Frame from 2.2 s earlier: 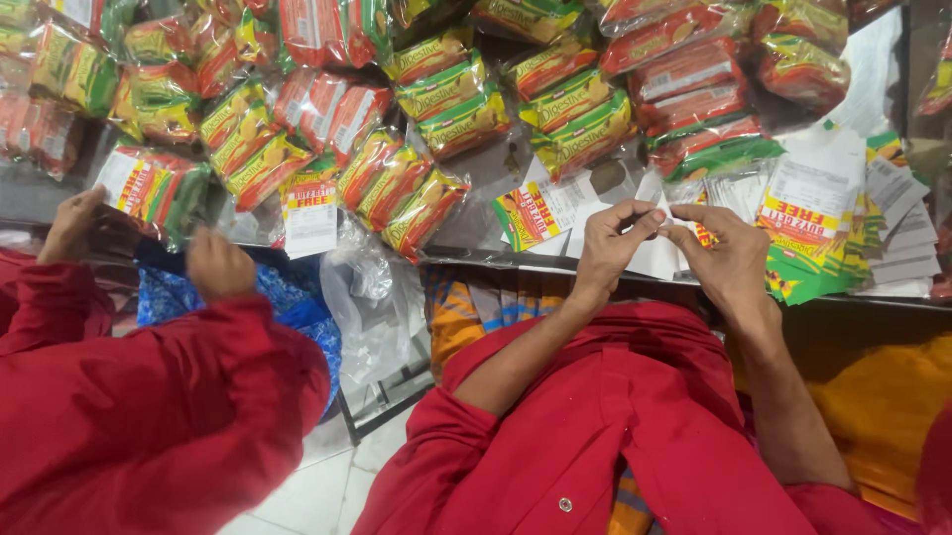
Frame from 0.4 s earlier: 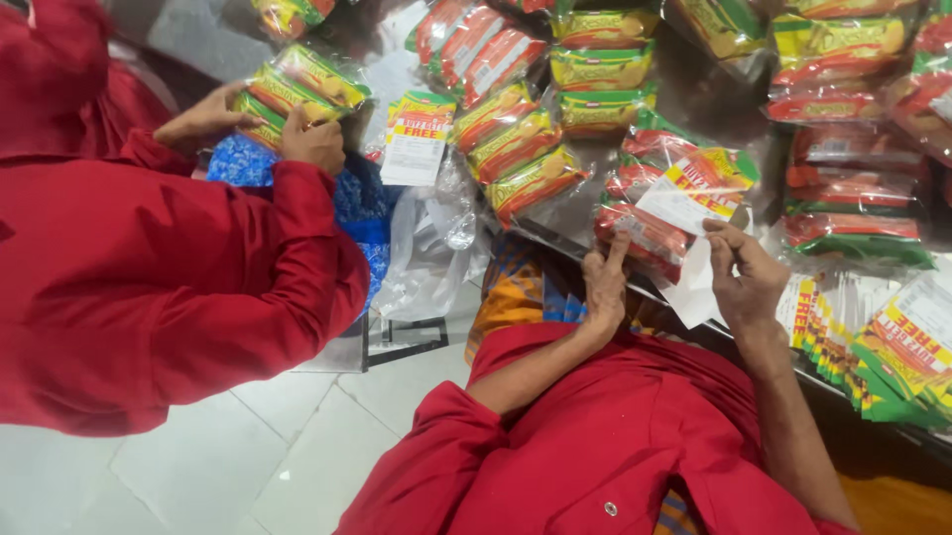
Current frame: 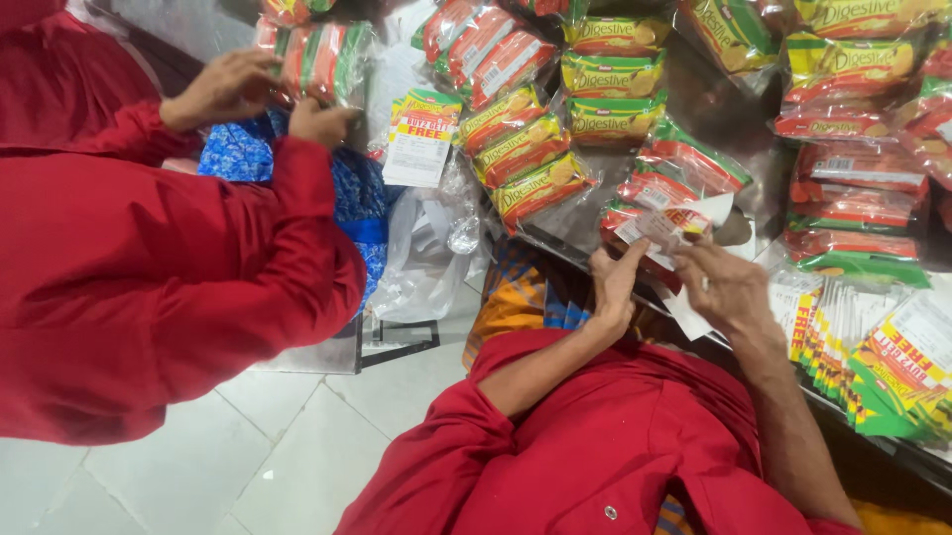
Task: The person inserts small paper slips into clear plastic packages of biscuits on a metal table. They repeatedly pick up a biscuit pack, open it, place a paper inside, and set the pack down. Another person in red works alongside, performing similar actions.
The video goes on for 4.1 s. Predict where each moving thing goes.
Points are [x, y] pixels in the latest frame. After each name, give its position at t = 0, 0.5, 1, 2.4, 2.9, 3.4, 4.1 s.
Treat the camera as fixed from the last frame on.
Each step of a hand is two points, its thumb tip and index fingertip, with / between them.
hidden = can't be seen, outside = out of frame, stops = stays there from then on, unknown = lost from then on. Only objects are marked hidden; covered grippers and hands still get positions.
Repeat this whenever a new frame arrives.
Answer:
biscuit multipack in clear plastic: [666, 201] [659, 206] outside hidden hidden hidden hidden
promotional label slip: hidden hidden hidden outside [885, 305] [767, 295] [728, 244]
left hand: [645, 240]/[638, 239] [660, 245]/[648, 236] [431, 23]/[446, 18] [730, 283]/[733, 268] [756, 282]/[764, 261] [710, 292]/[707, 286] [684, 270]/[682, 275]
right hand: [691, 253]/[683, 245] [708, 134]/[709, 162] [825, 209]/[794, 209] outside [942, 328]/outside [820, 278]/[842, 259] [720, 289]/[721, 276]

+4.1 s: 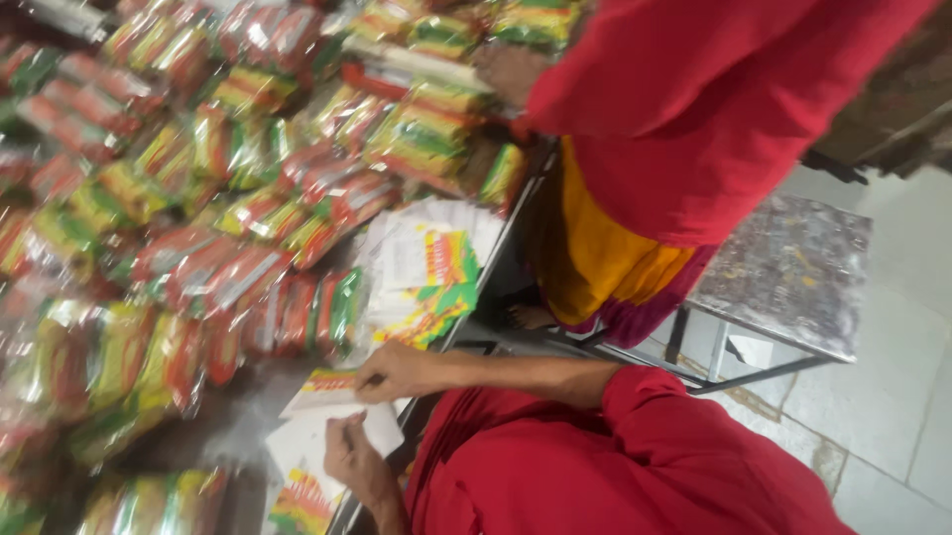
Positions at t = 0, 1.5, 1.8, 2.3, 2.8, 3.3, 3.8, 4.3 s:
biscuit multipack in clear plastic: [208, 270] [208, 270] [208, 270] [206, 287] [293, 432] [279, 441] [269, 433] outside
promotional label slip: [330, 391] [385, 317] [425, 209] [376, 242] [320, 393] [305, 403] [298, 396] outside
white backing paper: hidden [345, 414] [318, 415] [318, 415] hidden hidden hidden hidden
left hand: [355, 422]/[362, 420] [375, 437]/[376, 438] [332, 402]/[303, 407] [245, 286]/[260, 296] [344, 441]/[349, 436] [338, 430]/[351, 432] [326, 425]/[334, 429] outside
right hand: [368, 398]/[361, 391] [417, 283]/[419, 293] [456, 215]/[451, 231] [426, 258]/[424, 258] [373, 377]/[369, 375] [348, 394]/[337, 396] [251, 393]/[234, 372] [355, 310]/[349, 306]

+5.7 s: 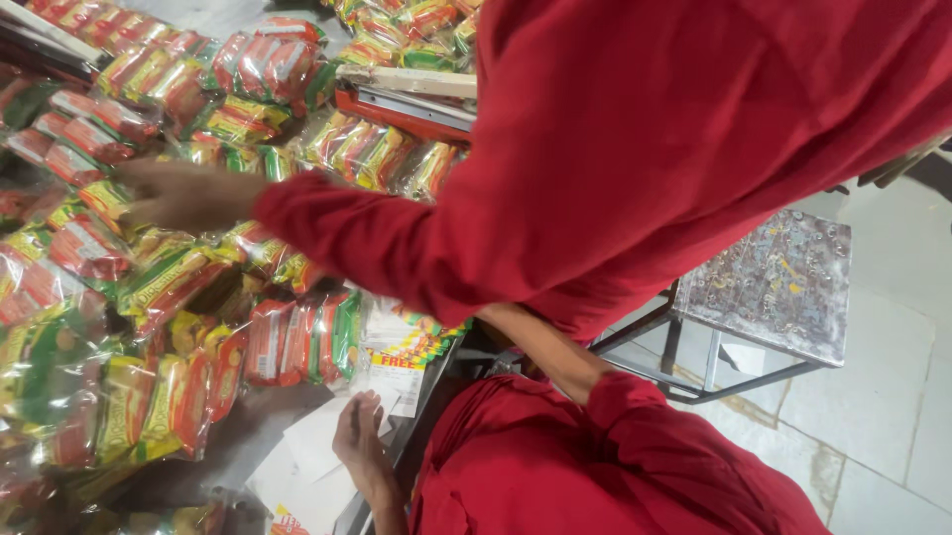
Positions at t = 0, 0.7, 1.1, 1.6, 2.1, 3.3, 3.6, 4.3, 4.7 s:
promotional label slip: hidden [334, 351] [334, 400] [322, 435] [319, 436] [327, 416] [323, 422] [356, 282] [302, 333]
white backing paper: hidden hidden hidden hidden hidden hidden hidden [326, 471] [286, 490]
left hand: [364, 401]/[362, 392] [354, 407]/[360, 408] [356, 416]/[361, 420] [348, 439]/[354, 443] [347, 451]/[347, 452] [373, 426]/[366, 424] [375, 425]/[362, 423] [316, 525]/[308, 531] [356, 362]/[334, 346]
right hand: [425, 248]/[420, 264] [364, 394]/[351, 379] [371, 403]/[373, 401] [365, 435]/[363, 430] [359, 435]/[354, 429] [380, 414]/[364, 402] [370, 414]/[361, 410] [401, 271]/[396, 275] [356, 295]/[345, 306]

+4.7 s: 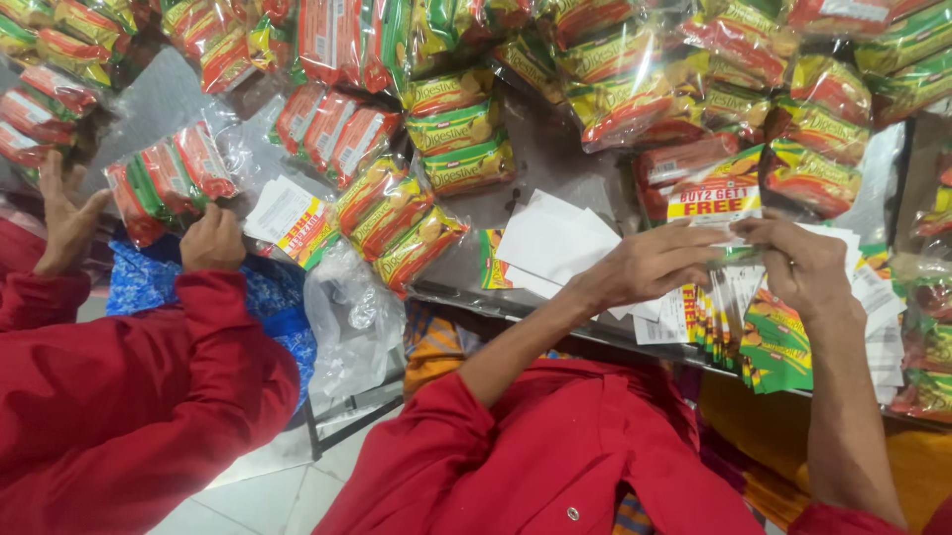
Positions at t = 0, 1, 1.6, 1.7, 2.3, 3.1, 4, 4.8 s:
biscuit multipack in clear plastic: [696, 181] [570, 201] hidden hidden hidden hidden hidden hidden
biscuit multipack in clear plastic: hidden [629, 102] [586, 152] [582, 176] [555, 137] [577, 213] [609, 229] [609, 229]
promotional label slip: [714, 201] [555, 195] hidden hidden hidden hidden hidden hidden
promotional label slip: hidden hidden [800, 285] [800, 285] [812, 269] [618, 323] [645, 259] [760, 240]
left hand: [700, 279]/[719, 251] [495, 218]/[523, 204] [541, 109]/[514, 72] [574, 132]/[543, 79] [555, 184]/[551, 142] [573, 297]/[581, 294] [626, 319]/[628, 307] [455, 261]/[455, 247]
right hand: [770, 242]/[753, 235] [704, 256]/[705, 237] [809, 260]/[860, 239] [814, 259]/[862, 235] [843, 282]/[854, 276] [622, 279]/[612, 269] [642, 327]/[658, 308] [826, 298]/[807, 297]

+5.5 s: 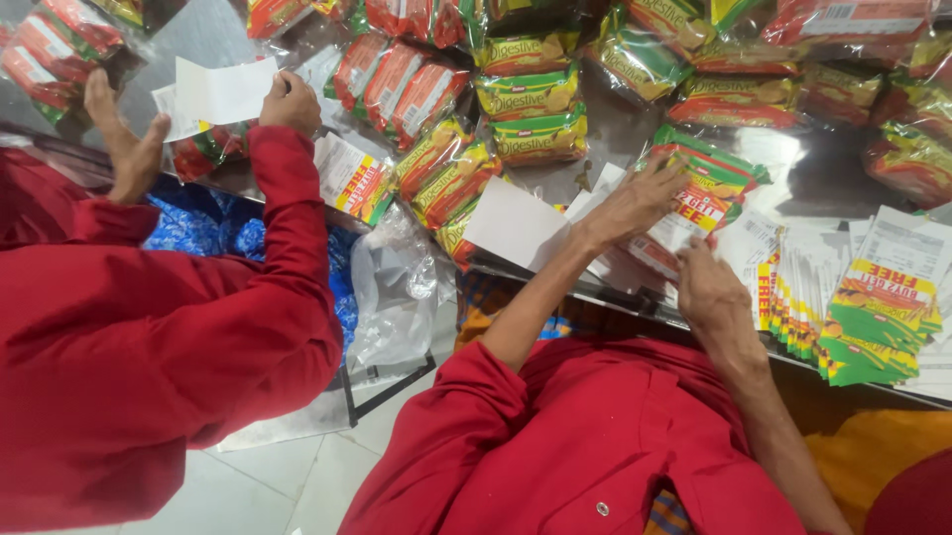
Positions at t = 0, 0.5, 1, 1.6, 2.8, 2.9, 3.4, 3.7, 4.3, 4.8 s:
biscuit multipack in clear plastic: [692, 201] [682, 201] [375, 20] hidden hidden hidden hidden hidden hidden hidden
biscuit multipack in clear plastic: [531, 98] [531, 98] [531, 98] [532, 104] [679, 215] stops
promotional label slip: hidden hidden hidden hidden [860, 276] [873, 258] [763, 250] [730, 224] [677, 219] [652, 215]
left hand: [688, 205]/[706, 169] [659, 242]/[638, 190] [397, 46]/[387, 38] [598, 128]/[588, 72] [689, 284]/[689, 261] [718, 276]/[718, 251] [714, 272]/[718, 271] [712, 267]/[718, 259] [639, 253]/[644, 247] [652, 275]/[654, 262]
right hand: [681, 264]/[686, 252] [708, 195]/[720, 185] [776, 210]/[769, 197] [874, 257]/[867, 247] [929, 228]/[937, 228] [929, 227]/[931, 229] [799, 223]/[808, 198] [729, 281]/[750, 261] [760, 246]/[754, 239] [680, 264]/[675, 255]

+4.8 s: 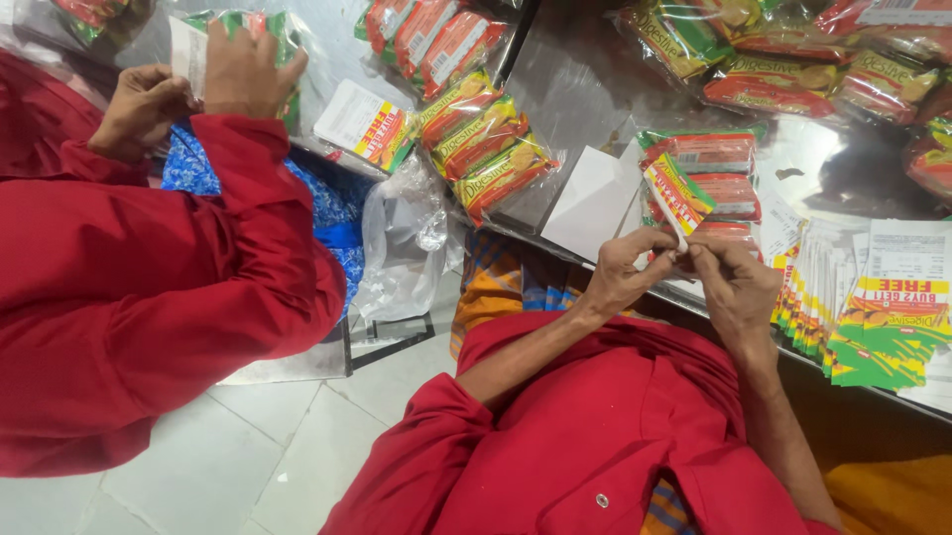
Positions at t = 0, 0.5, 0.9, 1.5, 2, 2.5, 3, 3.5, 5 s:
biscuit multipack in clear plastic: [885, 12] [885, 12] [885, 12] [885, 12] [885, 12] outside [888, 8] [733, 221] [733, 221]
promotional label slip: [677, 196] [835, 165] [778, 181] [715, 199] hidden hidden hidden hidden hidden
promotional label slip: hidden hidden hidden hidden hidden hidden [869, 279] [877, 270] [787, 242]
white backing paper: hidden [573, 184] [577, 212] stops
left hand: [668, 257]/[672, 244] [520, 188]/[511, 180] [742, 239]/[766, 194] [696, 199]/[668, 180] outside outside/[868, 14] [804, 40]/[788, 47] [710, 318]/[717, 312] [667, 241]/[675, 238]
right hand: [698, 249]/[694, 239] [856, 221]/[844, 223] [768, 231]/[751, 216] [738, 228]/[757, 196] [833, 209]/[843, 191] [901, 244]/[923, 233] [897, 273]/[944, 262] [942, 225]/[947, 219] [848, 248]/[829, 252]

